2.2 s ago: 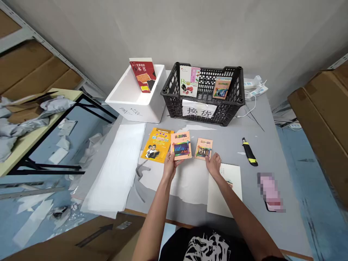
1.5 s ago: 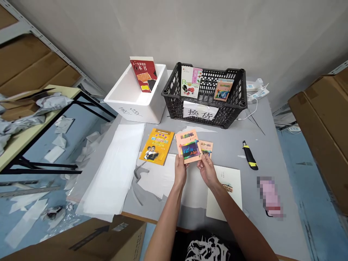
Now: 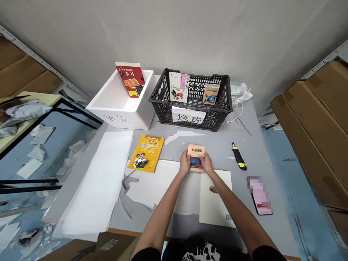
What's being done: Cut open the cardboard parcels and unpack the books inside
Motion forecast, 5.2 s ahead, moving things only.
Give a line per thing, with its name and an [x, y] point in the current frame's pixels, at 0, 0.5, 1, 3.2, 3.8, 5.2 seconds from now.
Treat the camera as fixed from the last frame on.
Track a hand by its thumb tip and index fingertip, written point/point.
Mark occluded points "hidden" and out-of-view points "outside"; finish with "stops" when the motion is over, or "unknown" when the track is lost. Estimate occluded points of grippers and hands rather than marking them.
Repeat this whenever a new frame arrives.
small peach book with dark blue picture: [196, 159] [195, 156] [205, 146] [209, 114] [210, 111] [213, 98]
small peach book with cartoon picture: [196, 146] [195, 146] [211, 131] hidden hidden hidden
left hand: [188, 154]/[189, 149] [192, 153]/[189, 151] [201, 144]/[199, 140] [204, 111]/[204, 109] unknown
right hand: [200, 156]/[200, 154] [197, 152]/[199, 150] [212, 144]/[212, 140] [214, 115]/[219, 107] [210, 113]/[214, 107] [210, 113]/[207, 116]

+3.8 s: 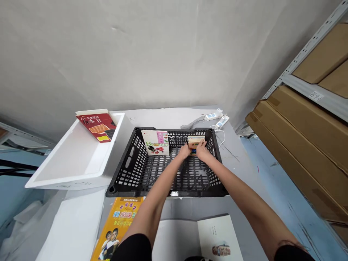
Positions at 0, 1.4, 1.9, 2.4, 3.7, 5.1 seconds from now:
small peach book with dark blue picture: [195, 145] [196, 131] stops
white illustrated paperback: [219, 240] [219, 240] [223, 241] [220, 238] [196, 225] [198, 199]
black plastic crate: [166, 164] [174, 145] stops
right hand: [196, 152]/[198, 143] [195, 157]/[192, 158] [231, 240]/[231, 229] [229, 238]/[228, 233] [207, 260]/[207, 246] [204, 217]/[197, 217]

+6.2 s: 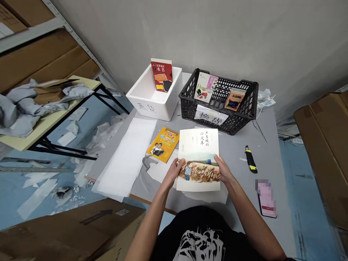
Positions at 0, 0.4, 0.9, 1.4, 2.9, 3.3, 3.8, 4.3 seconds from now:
white illustrated paperback: [198, 159] [195, 163] [193, 169] [193, 167] [199, 148] [195, 141] [195, 122] [204, 128]
yellow book with children on cover: [163, 144] [163, 144] [165, 145] [165, 146] [194, 169] [186, 162] [175, 138] [184, 143]
left hand: [185, 160]/[184, 155] [184, 161]/[181, 160] [156, 147]/[154, 143] [159, 142]/[156, 139] [186, 158]/[186, 156] [177, 150]/[177, 149] [152, 111]/[153, 102] [151, 100]/[151, 98]
right hand: [214, 155]/[209, 151] [205, 161]/[204, 156] [201, 166]/[203, 167] [180, 161]/[183, 157] [201, 169]/[204, 168] [198, 159]/[199, 161] [181, 133]/[185, 133] [189, 136]/[194, 138]

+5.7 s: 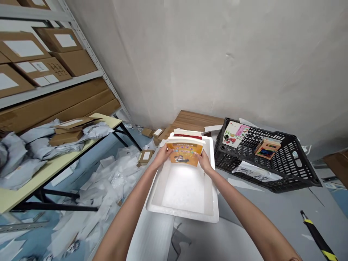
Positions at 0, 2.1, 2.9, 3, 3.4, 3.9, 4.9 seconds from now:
white illustrated paperback: [185, 141] [186, 138] [186, 154] [186, 156] [183, 150] [182, 150] hidden
yellow book with children on cover: [184, 153] [189, 147] [188, 158] [188, 160] [187, 157] [186, 156] [193, 150]
red book: [188, 136] [186, 134] [186, 150] [186, 152] [183, 146] [182, 146] [182, 136]
left hand: [173, 149]/[173, 143] [179, 146]/[170, 135] [178, 157]/[179, 144] [177, 158]/[181, 148] [176, 154]/[178, 142] [169, 148]/[172, 146] [173, 131]/[173, 130]
right hand: [194, 151]/[195, 149] [192, 151]/[193, 143] [196, 160]/[196, 152] [195, 161]/[193, 154] [192, 156]/[191, 148] [192, 156]/[187, 144] [193, 144]/[195, 125]

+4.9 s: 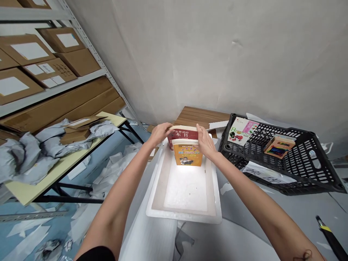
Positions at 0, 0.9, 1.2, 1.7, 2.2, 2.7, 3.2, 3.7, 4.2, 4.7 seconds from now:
yellow book with children on cover: [188, 154] [188, 154] [189, 140] [193, 139] hidden hidden hidden hidden hidden hidden
red book: [183, 135] [195, 145] [187, 157] [187, 156] [188, 152] [189, 153] [181, 150] [185, 153] stops
left hand: [173, 130]/[174, 129] [184, 135]/[184, 134] [178, 137]/[180, 139] [181, 139]/[183, 137] unknown
right hand: [194, 144]/[197, 123] [203, 138]/[199, 124] [195, 152]/[191, 151] [192, 147]/[189, 146] [195, 139]/[192, 137] [195, 141]/[196, 133] [190, 143]/[186, 133] [183, 148]/[178, 137] [201, 149]/[201, 139] [196, 147]/[197, 136]

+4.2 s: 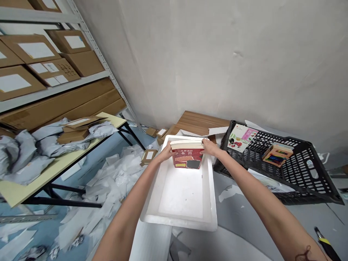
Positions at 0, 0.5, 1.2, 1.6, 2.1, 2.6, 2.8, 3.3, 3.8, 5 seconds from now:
red book: [187, 157] [187, 157] [186, 151] [189, 132] stops
white foam box: [182, 184] [182, 184] [182, 184] [185, 183] [184, 155] [185, 152] [184, 153] [185, 149] [185, 150] [182, 150]
left hand: [178, 153]/[176, 143] [176, 153]/[177, 144] [173, 146]/[171, 132] [157, 177]/[153, 177] [162, 148]/[159, 147] [157, 147]/[156, 145] [154, 186]/[153, 178] [162, 233]/[162, 218] [160, 224]/[160, 215] [154, 260]/[157, 247]
right hand: [201, 154]/[202, 144] [197, 152]/[197, 141] [199, 150]/[202, 139] [209, 191]/[213, 188] [205, 164]/[207, 162] [206, 158]/[208, 156] [207, 155]/[210, 153] [207, 148]/[211, 147] [206, 152]/[212, 151] [197, 164]/[199, 160]

